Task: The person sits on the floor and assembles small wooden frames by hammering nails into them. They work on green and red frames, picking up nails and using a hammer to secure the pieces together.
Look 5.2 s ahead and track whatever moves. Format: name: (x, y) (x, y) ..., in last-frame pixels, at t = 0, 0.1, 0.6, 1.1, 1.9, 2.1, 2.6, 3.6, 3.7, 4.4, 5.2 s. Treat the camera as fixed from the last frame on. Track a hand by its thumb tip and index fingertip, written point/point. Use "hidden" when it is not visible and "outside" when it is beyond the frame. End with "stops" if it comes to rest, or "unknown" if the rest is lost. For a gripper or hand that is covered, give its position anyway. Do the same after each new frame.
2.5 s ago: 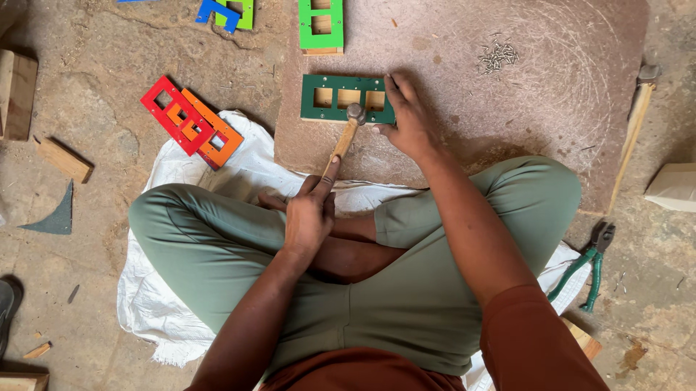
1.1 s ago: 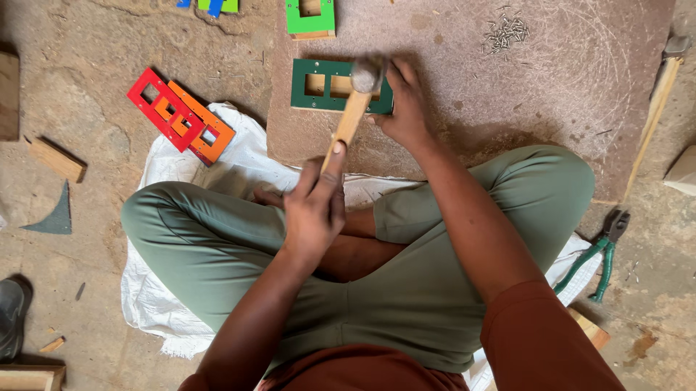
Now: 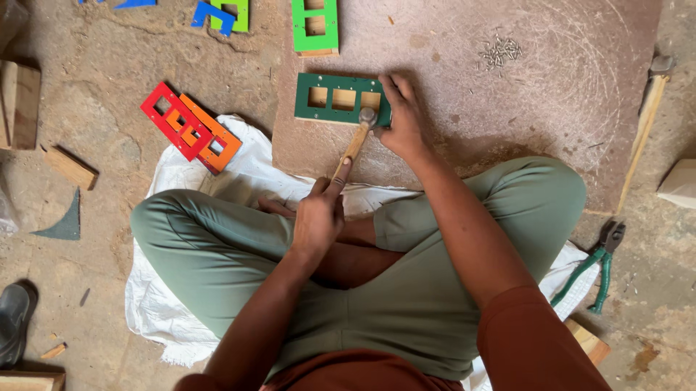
wooden-handled hammer: (355, 147) (351, 133) (299, 160) (231, 189) (353, 85) (346, 87) (333, 86) (295, 177) (291, 183) (288, 202) (288, 206)
dark green wooden frame: (344, 100) (343, 98) (339, 96) (336, 88) (390, 83) (386, 83) (380, 77) (360, 89) (359, 89) (345, 98) (356, 103)
left hand: (337, 196)/(348, 155) (331, 196)/(339, 157) (294, 225)/(287, 184) (251, 244)/(221, 208) (328, 164)/(339, 106) (324, 169)/(330, 112) (331, 156)/(328, 112) (305, 226)/(297, 191) (298, 230)/(294, 210) (298, 231)/(282, 194) (299, 230)/(283, 195)
right hand: (374, 128)/(383, 74) (371, 130)/(384, 75) (364, 133)/(377, 70) (326, 115)/(324, 54) (366, 111)/(405, 52) (365, 110)/(398, 53) (364, 108)/(399, 50) (341, 112)/(341, 54) (345, 113)/(340, 55) (384, 125)/(386, 73) (406, 94)/(420, 53)

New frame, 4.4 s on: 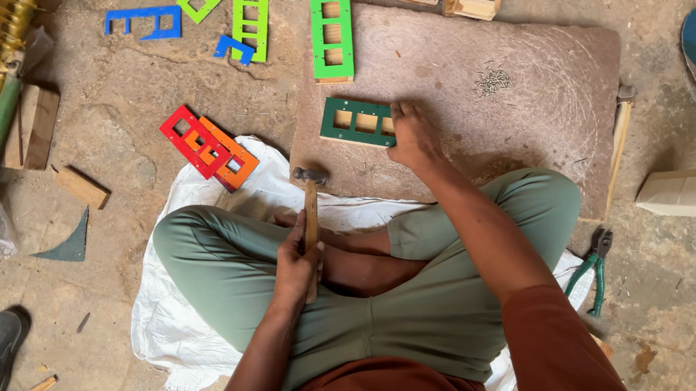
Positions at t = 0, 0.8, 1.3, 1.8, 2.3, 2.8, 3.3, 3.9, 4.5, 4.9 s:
wooden-handled hammer: (311, 217) (310, 221) (318, 215) (312, 150) (303, 168) (312, 166) stops
left hand: (322, 245)/(305, 210) (322, 243)/(304, 212) (329, 239)/(308, 208) (323, 182)/(307, 145) (314, 191)/(296, 160) (320, 190)/(304, 158) (322, 184)/(308, 154) (324, 183)/(312, 156) (326, 186)/(312, 156) (324, 185)/(307, 150)
right hand: (394, 149)/(397, 103) (415, 122)/(426, 87) (491, 92)/(491, 88) (484, 85)/(481, 81) (485, 148)/(480, 139) (562, 207)/(557, 203) (429, 165)/(425, 157) (363, 113)/(364, 106) stops

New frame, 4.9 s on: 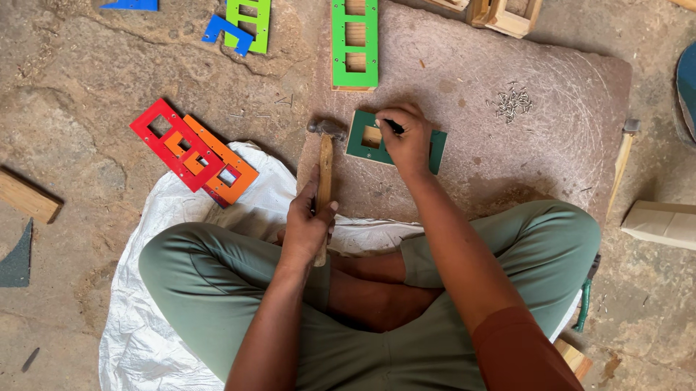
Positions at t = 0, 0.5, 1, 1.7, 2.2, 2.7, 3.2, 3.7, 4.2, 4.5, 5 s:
wooden-handled hammer: (325, 176) (353, 132) (360, 135) (355, 130) (350, 129) (355, 146) (354, 168) (359, 177) (384, 137) (378, 139) (376, 142)
left hand: (336, 203)/(315, 161) (339, 191)/(346, 147) (342, 187)/(355, 150) (338, 189)/(352, 146) (333, 194)/(344, 151) (338, 203)/(350, 160) (352, 213)/(334, 192) (357, 213)/(344, 218) (372, 189)/(365, 144) (363, 195)/(371, 154) (360, 187)/(368, 145)
right hand: (380, 121)/(381, 115) (378, 118)/(390, 109) (378, 117)/(389, 110) (379, 115)/(390, 110) (381, 119)/(391, 110) (375, 165)/(395, 104) (375, 163)/(396, 108) stops

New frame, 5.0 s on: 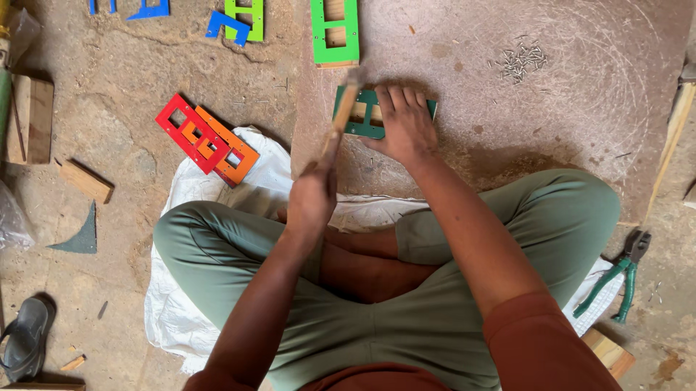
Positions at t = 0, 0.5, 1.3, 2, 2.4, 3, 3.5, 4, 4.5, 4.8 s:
wooden-handled hammer: (340, 119) (328, 92) (316, 79) (339, 116) (269, 163) (245, 202) (243, 204) (243, 201) (236, 196) (245, 194)
dark green wooden frame: (383, 115) (383, 114) (381, 109) (379, 110) (383, 111) (369, 120) stops
left hand: (329, 165)/(329, 124) (327, 160)/(321, 121) (305, 161)/(305, 119) (327, 170)/(328, 134) (273, 222)/(260, 188) (261, 245)/(238, 216) (261, 248)/(237, 218) (257, 252)/(237, 221) (249, 244)/(231, 215) (254, 243)/(237, 212)
right hand: (363, 142)/(382, 86) (364, 140)/(381, 84) (362, 136)/(379, 80) (363, 138)/(378, 80) (369, 135)/(385, 78) (520, 85)/(518, 78) (524, 88)/(531, 74) (466, 88)/(465, 90) (390, 114)/(392, 108) (398, 103)/(396, 100)

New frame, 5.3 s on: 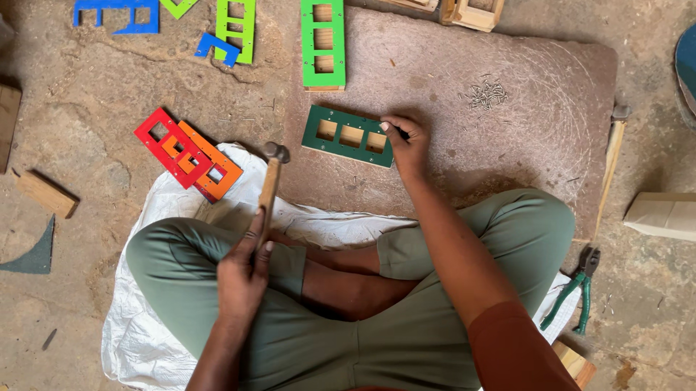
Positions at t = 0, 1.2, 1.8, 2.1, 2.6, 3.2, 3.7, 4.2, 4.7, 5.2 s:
wooden-handled hammer: (268, 192) (365, 143) (361, 140) (360, 138) (363, 144) (358, 135) (362, 138) (341, 156) (361, 119) (376, 123)
left hand: (271, 241)/(260, 207) (349, 196)/(355, 160) (346, 193)/(353, 160) (343, 193)/(350, 158) (345, 192)/(352, 158) (341, 192)/(348, 157) (345, 193)/(352, 159) (331, 211)/(332, 172) (346, 188)/(346, 157) (353, 191)/(357, 159)
right hand: (382, 126)/(383, 119) (382, 127)/(383, 124) (383, 130)/(384, 124) (382, 129)/(383, 123) (382, 129)/(383, 123) (382, 128)/(383, 122) (382, 128)/(383, 123) (370, 161)/(395, 110) (374, 166)/(389, 118) (374, 164)/(387, 119)

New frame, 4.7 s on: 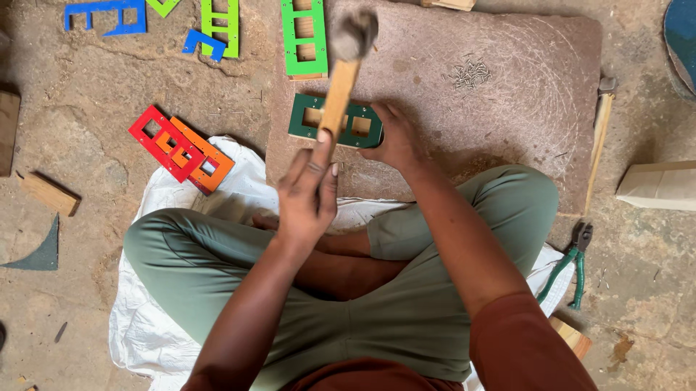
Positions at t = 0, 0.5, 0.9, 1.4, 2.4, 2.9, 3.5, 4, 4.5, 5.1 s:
wooden-handled hammer: (336, 103) (352, 106) (337, 94) (336, 101) (258, 185) (264, 171) (273, 171) (373, 165) (294, 171) (274, 152)
dark green wooden frame: (336, 122) (336, 120) (336, 121) (336, 119) (334, 133) (333, 139) (332, 140) (333, 137) (350, 137) (339, 134)
left hand: (327, 173)/(323, 142) (334, 176)/(334, 143) (323, 173)/(324, 134) (325, 178)/(325, 139) (261, 248)/(251, 212) (268, 231)/(257, 200) (270, 223)/(270, 182) (347, 227)/(358, 192) (287, 235)/(285, 196) (272, 218)/(264, 180)
right hand: (361, 153)/(373, 104) (361, 151)/(371, 105) (361, 150)/(372, 104) (360, 150)/(373, 102) (368, 158)/(373, 117) (341, 159)/(365, 129) (345, 169)/(359, 123) (374, 159)/(380, 132) (356, 149)/(371, 101) (308, 106)/(339, 123)

